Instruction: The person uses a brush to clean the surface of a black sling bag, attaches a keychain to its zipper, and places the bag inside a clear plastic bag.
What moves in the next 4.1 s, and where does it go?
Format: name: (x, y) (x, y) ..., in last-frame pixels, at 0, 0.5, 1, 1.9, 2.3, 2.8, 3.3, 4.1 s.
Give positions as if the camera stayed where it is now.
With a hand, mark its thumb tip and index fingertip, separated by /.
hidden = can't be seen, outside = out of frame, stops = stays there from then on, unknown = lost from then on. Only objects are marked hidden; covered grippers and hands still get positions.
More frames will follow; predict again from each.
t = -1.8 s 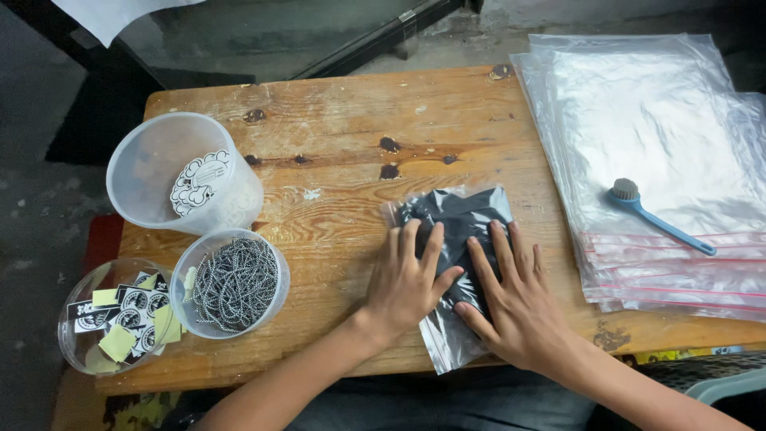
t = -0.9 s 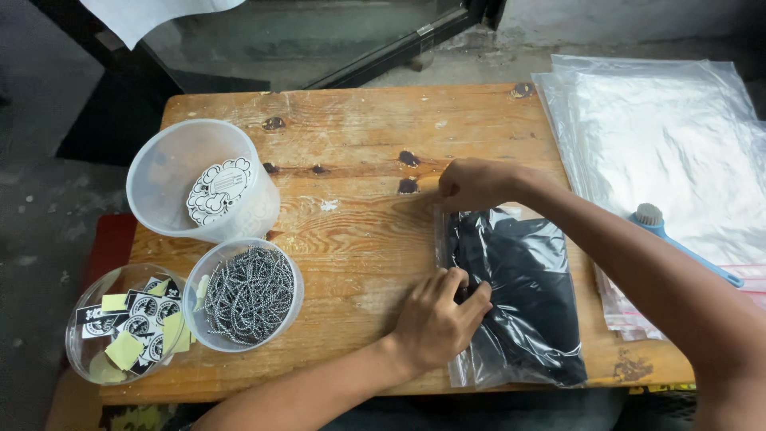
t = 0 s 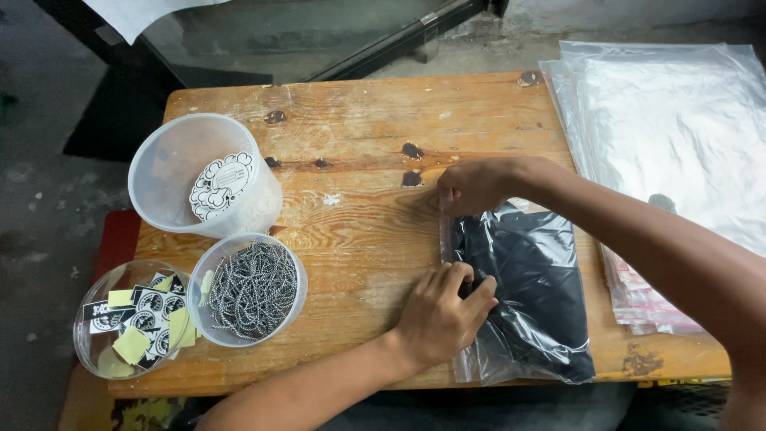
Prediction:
black pouch packed in clear zip bag: (519, 293) (522, 294) (522, 297) (529, 304) (569, 300) (424, 416) outside outside
left hand: (494, 305)/(492, 291) (495, 306)/(492, 292) (496, 307)/(494, 293) (473, 279)/(457, 256) (466, 278)/(440, 262) outside outside outside
right hand: (453, 211)/(466, 207) (456, 210)/(466, 216) (456, 214)/(466, 214) (460, 224)/(499, 179) (643, 256)/(643, 245) (555, 283)/(547, 272) outside outside/(663, 417)

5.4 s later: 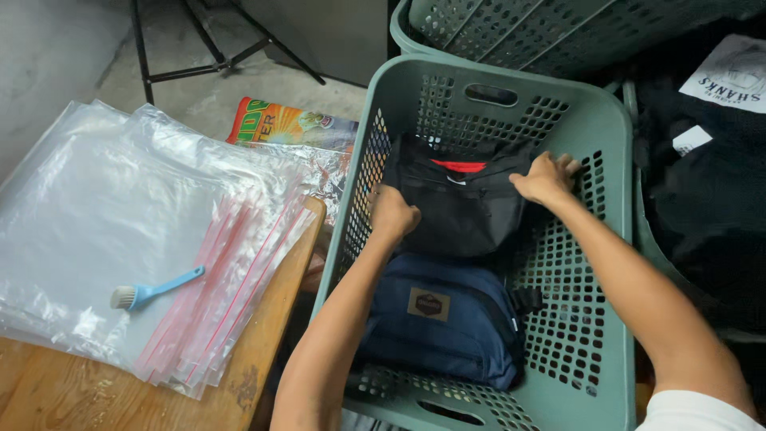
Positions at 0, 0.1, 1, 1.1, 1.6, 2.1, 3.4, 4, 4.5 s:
black sling bag with red lining: (457, 201) (461, 200) outside outside outside outside outside outside outside
small blue cleaning brush: (159, 289) (159, 289) (159, 289) (159, 289) (159, 289) (159, 289) (12, 427) outside outside
left hand: (410, 214)/(376, 195) (416, 216)/(387, 196) outside outside outside outside outside stops
right hand: (513, 181)/(554, 161) (516, 173)/(533, 163) (199, 398)/(222, 397) outside outside/(191, 420) (182, 430)/(202, 422) (51, 416)/(36, 412) outside outside

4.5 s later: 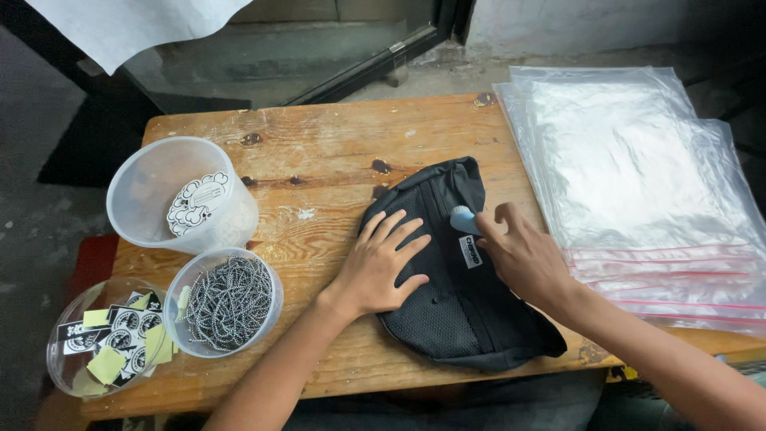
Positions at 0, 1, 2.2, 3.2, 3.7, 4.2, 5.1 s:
small blue cleaning brush: (479, 226) (516, 308) (473, 304) (407, 213) (430, 192) (438, 349) (471, 228)
left hand: (428, 286)/(433, 245) (429, 286)/(436, 247) (405, 264)/(425, 236) (376, 224)/(379, 219) (377, 222)/(379, 218) (374, 223)/(378, 216) (423, 281)/(430, 251)
right hand: (486, 245)/(482, 226) (526, 328)/(515, 315) (481, 315)/(469, 309) (418, 225)/(410, 216) (438, 214)/(431, 200) (451, 357)/(437, 356) (483, 245)/(474, 233)

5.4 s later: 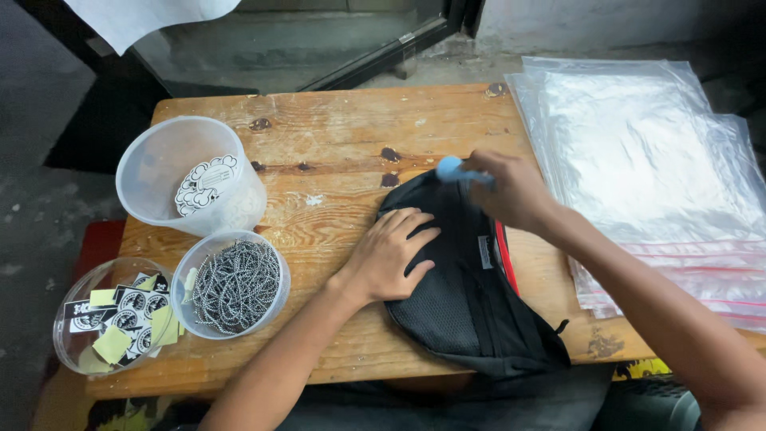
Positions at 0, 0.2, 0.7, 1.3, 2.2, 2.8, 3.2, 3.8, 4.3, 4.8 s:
black sling bag with red lining: (464, 275) (465, 274) (462, 274) (455, 261) (437, 242) (454, 245) (441, 244) (441, 241) (446, 241) (439, 240)
small blue cleaning brush: (469, 174) (463, 170) (435, 185) (504, 356) (515, 274) (444, 336) (578, 283) (588, 254) (540, 281) (518, 311)
left hand: (433, 269)/(438, 241) (432, 270)/(439, 241) (432, 270)/(436, 241) (431, 267)/(438, 240) (407, 313)/(399, 301) (437, 288)/(423, 298) (421, 315)/(408, 323) (519, 271)/(506, 278) (512, 268)/(497, 287) (506, 261)/(494, 276)
right hand: (475, 191)/(466, 176) (471, 187)/(462, 177) (444, 201)/(435, 191) (528, 369)/(502, 365) (502, 291)/(509, 275) (476, 367)/(458, 354) (588, 299)/(589, 301) (599, 276)/(594, 262) (546, 299)/(544, 288) (524, 333)/(524, 333)

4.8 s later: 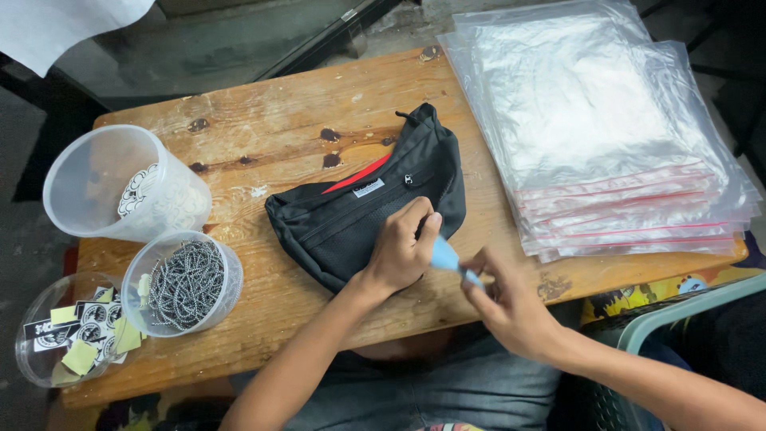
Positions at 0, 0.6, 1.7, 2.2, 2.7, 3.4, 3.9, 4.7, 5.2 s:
black sling bag with red lining: (369, 210) (378, 221) (416, 297) (380, 168) (392, 220) (397, 217) (395, 216) (399, 220) (402, 213)
small blue cleaning brush: (458, 267) (478, 201) (563, 253) (507, 77) (423, 128) (429, 300) (412, 291) (369, 199) (380, 246)
left hand: (436, 220)/(429, 237) (323, 329)/(346, 269) (310, 330)/(316, 289) (268, 60)/(276, 110) (341, 187)/(305, 161) (372, 225)/(365, 192) (370, 223)/(363, 188) (346, 222)/(348, 217) (346, 215)/(341, 207)
right hand: (466, 287)/(466, 287) (477, 235)/(489, 212) (520, 333)/(545, 250) (456, 98)/(497, 112) (427, 148)/(443, 144) (439, 312)/(438, 311) (432, 304)/(426, 295) (385, 214)/(380, 206) (390, 264)/(387, 255)

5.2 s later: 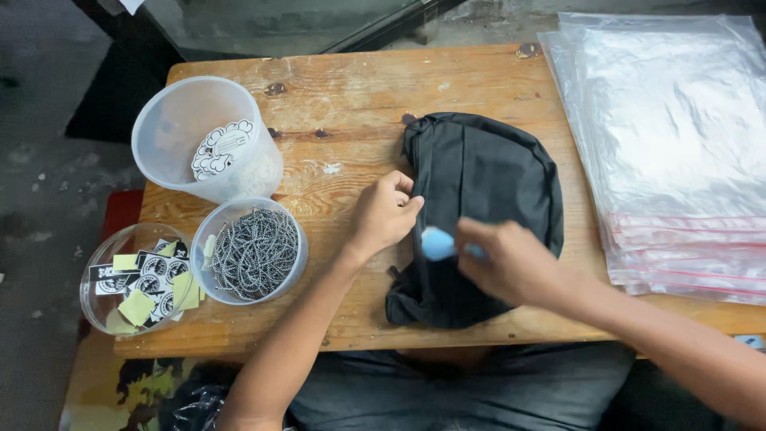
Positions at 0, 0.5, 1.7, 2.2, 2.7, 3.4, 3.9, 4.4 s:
black sling bag with red lining: (481, 215) (479, 225) (485, 228) (482, 236) (489, 233) stops
small blue cleaning brush: (457, 247) (486, 191) (515, 364) (513, 259) (521, 134) (500, 351) (520, 277) (524, 136)
left hand: (421, 207)/(415, 199) (442, 228)/(452, 182) (446, 233)/(471, 187) (447, 242)/(463, 187) (452, 244)/(453, 185) (450, 229)/(454, 185) (448, 234)/(463, 188) (454, 242)/(466, 186)
right hand: (467, 268)/(464, 258) (492, 208)/(489, 196) (523, 368)/(511, 368) (528, 280)/(515, 263) (532, 157)/(522, 129) (517, 365)/(502, 361) (533, 300)/(526, 277) (525, 155)/(531, 146)

